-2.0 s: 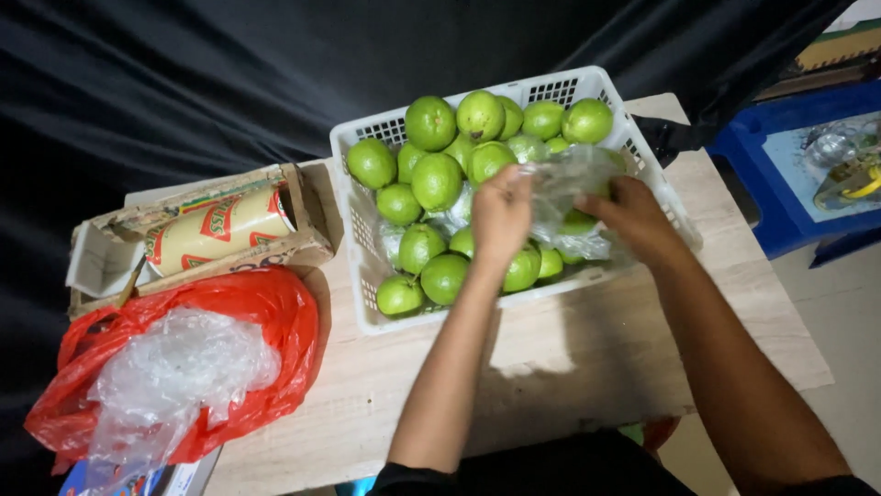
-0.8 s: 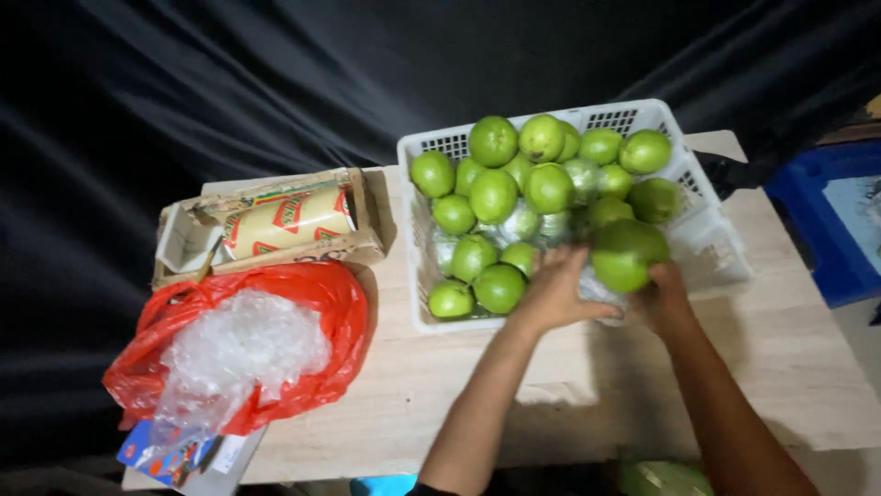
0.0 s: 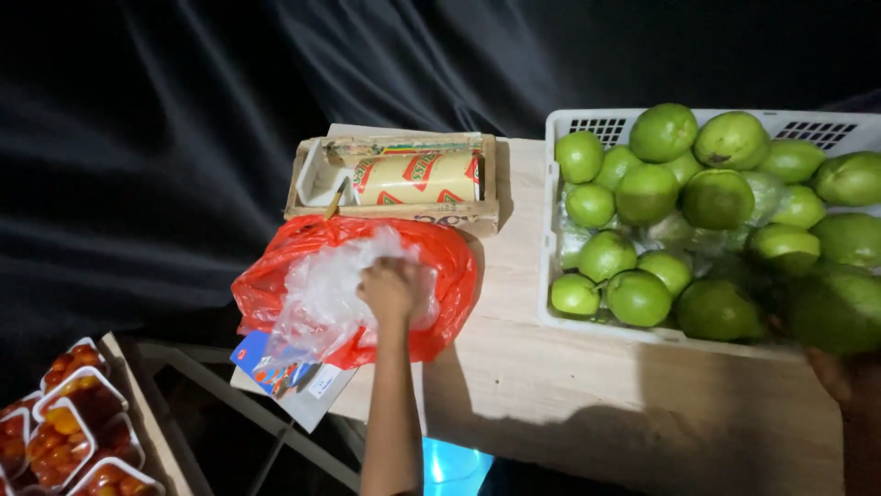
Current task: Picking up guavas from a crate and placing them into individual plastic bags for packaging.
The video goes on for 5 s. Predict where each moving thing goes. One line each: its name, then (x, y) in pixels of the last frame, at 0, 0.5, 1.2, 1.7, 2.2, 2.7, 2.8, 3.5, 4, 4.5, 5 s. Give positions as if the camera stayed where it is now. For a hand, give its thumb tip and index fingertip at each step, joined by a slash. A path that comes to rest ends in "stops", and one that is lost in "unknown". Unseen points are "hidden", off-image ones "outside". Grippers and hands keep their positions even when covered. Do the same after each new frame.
large dark green guava: (837, 311) (863, 305) outside outside (870, 287) (866, 285) (866, 285) (872, 287) (875, 287) (876, 292) outside
green guava: (719, 310) (719, 310) (736, 310) (751, 308) outside (858, 122) (866, 121) (857, 120) stops
pale green guava: (731, 142) (731, 142) (731, 142) (731, 142) (731, 142) (731, 142) (731, 142) (731, 142) (731, 142) (875, 209) outside
round green guava: (717, 200) (717, 200) (717, 200) (717, 200) (717, 200) (717, 200) (717, 200) (717, 200) (747, 217) (729, 232) (712, 246)
left hand: (404, 269)/(402, 266) (429, 280)/(409, 254) (729, 327)/(720, 286) (736, 336)/(732, 290) outside/(865, 172) (835, 153)/(866, 98) (829, 156)/(874, 103) (796, 161)/(822, 121) (746, 253)/(767, 204) outside/(869, 195) outside
right hand: outside/(854, 282) outside/(865, 272) (861, 304)/outside (832, 307)/outside (832, 309)/outside (862, 296)/outside (870, 294)/outside outside outside outside outside

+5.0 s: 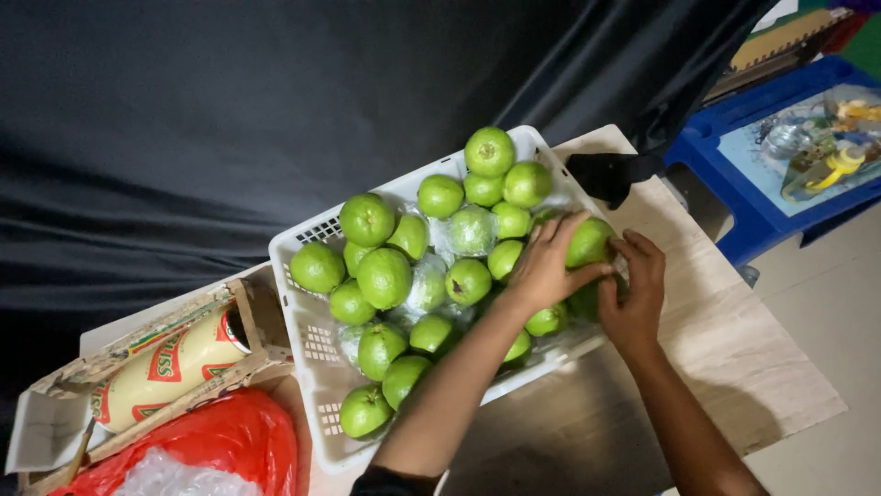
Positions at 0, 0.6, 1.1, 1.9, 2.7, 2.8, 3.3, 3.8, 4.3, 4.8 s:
pale green guava: (588, 242) (550, 263) stops
oval green guava: (471, 230) (474, 226) (477, 230) (464, 313) (464, 317) (465, 320) (467, 316) (470, 322) stops
clear plastic bag: (471, 230) (474, 226) (477, 230) (454, 294) (460, 303) (462, 303) (455, 302) stops
left hand: (605, 268)/(586, 209) (451, 237)/(448, 211) (463, 235)/(455, 232) (443, 271)/(450, 267) (461, 291)/(463, 285) (459, 290)/(462, 285) (426, 288)/(432, 283) (446, 307)/(454, 296) (423, 296)/(431, 298) (423, 301)/(441, 315)
right hand: (613, 270)/(613, 238) (584, 287)/(585, 243) (570, 281)/(576, 247) (482, 278)/(477, 264) (479, 278)/(468, 266) (473, 284)/(465, 273) (472, 291)/(461, 272) (472, 291)/(468, 285) (464, 302)/(464, 276) (473, 287)/(467, 278)

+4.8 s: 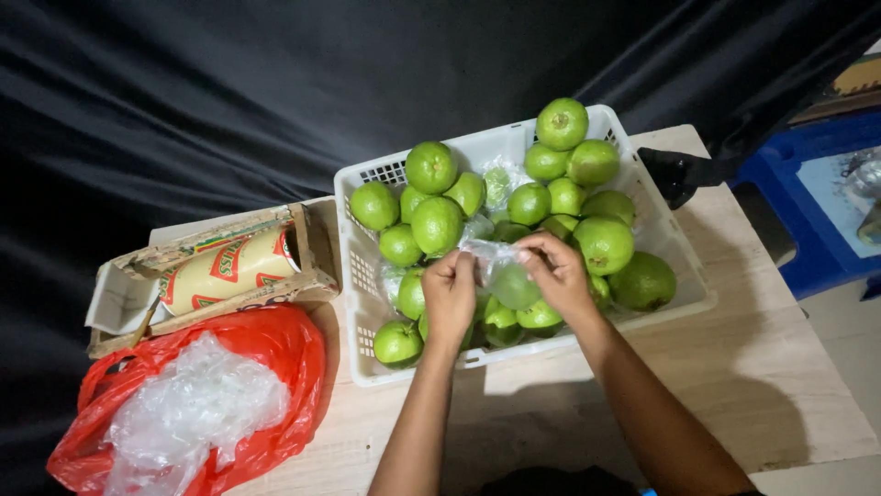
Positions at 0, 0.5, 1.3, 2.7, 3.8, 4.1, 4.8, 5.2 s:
oval green guava: (515, 285) (518, 284) (514, 280) (522, 271) (492, 313) (484, 316) (487, 339) (483, 334)
clear plastic bag: (501, 267) (506, 270) (491, 248) (506, 296) (509, 361) (507, 342) (492, 376) (499, 348)
left hand: (470, 257)/(485, 274) (475, 250)/(479, 246) (403, 232)/(412, 236) (455, 302)/(459, 289) (502, 328)/(469, 273) (437, 302)/(446, 277) (466, 316)/(459, 300) (478, 361)/(454, 309)
right hand: (520, 256)/(516, 245) (531, 245)/(524, 241) (558, 231)/(557, 225) (516, 302)/(538, 296) (514, 348)/(518, 289) (578, 308)/(575, 290) (491, 399)/(502, 298) (500, 370)/(514, 292)

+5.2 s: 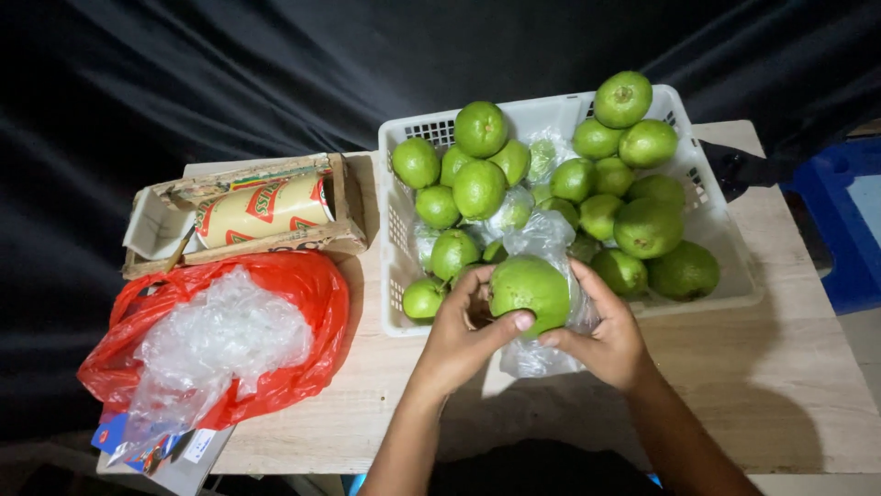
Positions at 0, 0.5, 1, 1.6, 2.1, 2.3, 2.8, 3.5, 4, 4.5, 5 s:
oval green guava: (529, 295) (540, 293) (563, 319) (570, 293) (636, 258) (629, 256) (613, 253) (600, 245) (633, 228) (541, 369) (526, 346)
clear plastic bag: (544, 310) (548, 326) (512, 273) (310, 277) (297, 304) (269, 303) hidden hidden hidden hidden hidden
green guava: (477, 290) (477, 290) (477, 290) (477, 290) (477, 290) (477, 290) (477, 290) (493, 283) (489, 278) (484, 384) (486, 360)
left hand: (527, 317)/(502, 267) (506, 310)/(503, 275) (545, 352)/(513, 281) (335, 303)/(310, 278) (307, 296)/(301, 291) (323, 300)/(295, 287) (303, 299)/(276, 278) (512, 303)/(470, 269) (511, 297)/(467, 255) (501, 408)/(473, 351) (501, 382)/(473, 333)
right hand: (540, 333)/(562, 259) (583, 308)/(579, 254) (607, 299)/(554, 278) (593, 273)/(534, 262) (659, 245)/(611, 220) (667, 247)/(616, 215) (660, 250)/(623, 225) (618, 266)/(630, 237) (654, 236)/(663, 214) (538, 410)/(533, 341) (516, 375)/(531, 324)

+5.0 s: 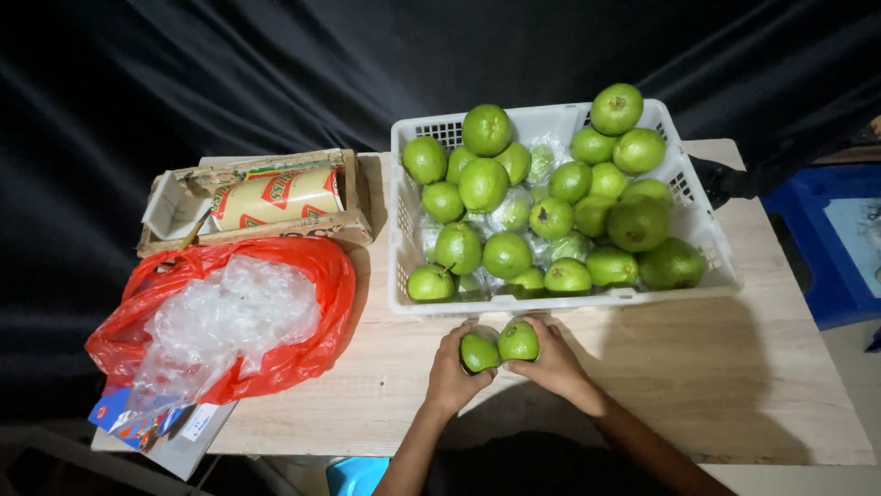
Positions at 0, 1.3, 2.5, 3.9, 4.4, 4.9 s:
green guava: (479, 350) (451, 333) stops
green guava: (458, 248) (458, 245) (498, 380) (505, 371) stops
green guava: (507, 255) (498, 253) (561, 345) (576, 328) stops
small green guava: (429, 238) (429, 238) (429, 238) (443, 238) (445, 238) (445, 224)
clear plastic bag: (428, 238) (428, 238) (428, 238) (443, 238) (445, 237) (443, 219)
left hand: (493, 372)/(468, 326) (468, 265)/(450, 230) (502, 405)/(480, 351) (430, 228)/(432, 233) (410, 239)/(426, 224) (425, 191)/(426, 198)
right hand: (508, 368)/(524, 320) (494, 281)/(500, 239) (551, 370)/(576, 329) (586, 373)/(585, 338) (579, 367)/(582, 326) (588, 358)/(586, 330)

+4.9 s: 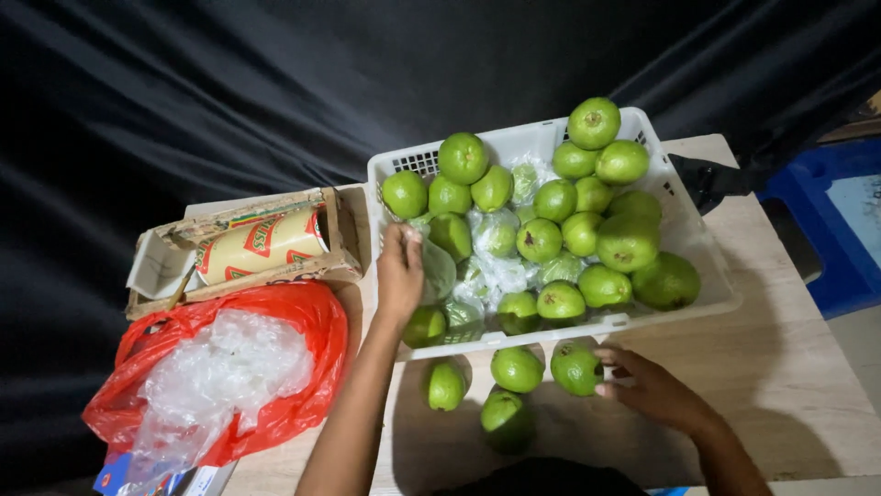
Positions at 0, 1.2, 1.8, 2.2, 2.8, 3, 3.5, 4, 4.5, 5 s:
small green guava: (435, 271) (527, 276) (505, 291) (530, 289) (504, 285) (517, 291) (509, 282) (515, 292) hidden hidden
clear plastic bag: (432, 266) (527, 266) (509, 271) (525, 269) (504, 264) (509, 267) (496, 254) (505, 267) (507, 269) (510, 262)
left hand: (412, 235)/(414, 241) (504, 255)/(503, 256) (498, 242)/(507, 244) (506, 271)/(499, 263) (478, 236)/(464, 235) (504, 256)/(489, 235) (438, 223)/(448, 226) (475, 228)/(492, 236) (491, 200)/(507, 214) (493, 195)/(509, 200)
right hand: (599, 389)/(594, 356) (558, 246)/(518, 269) (523, 277)/(523, 249) (565, 236)/(563, 238) (535, 245)/(535, 239) (531, 235)/(533, 229) (546, 221)/(546, 220) (556, 234)/(559, 228) (566, 242)/(534, 253) (508, 270)/(517, 231)

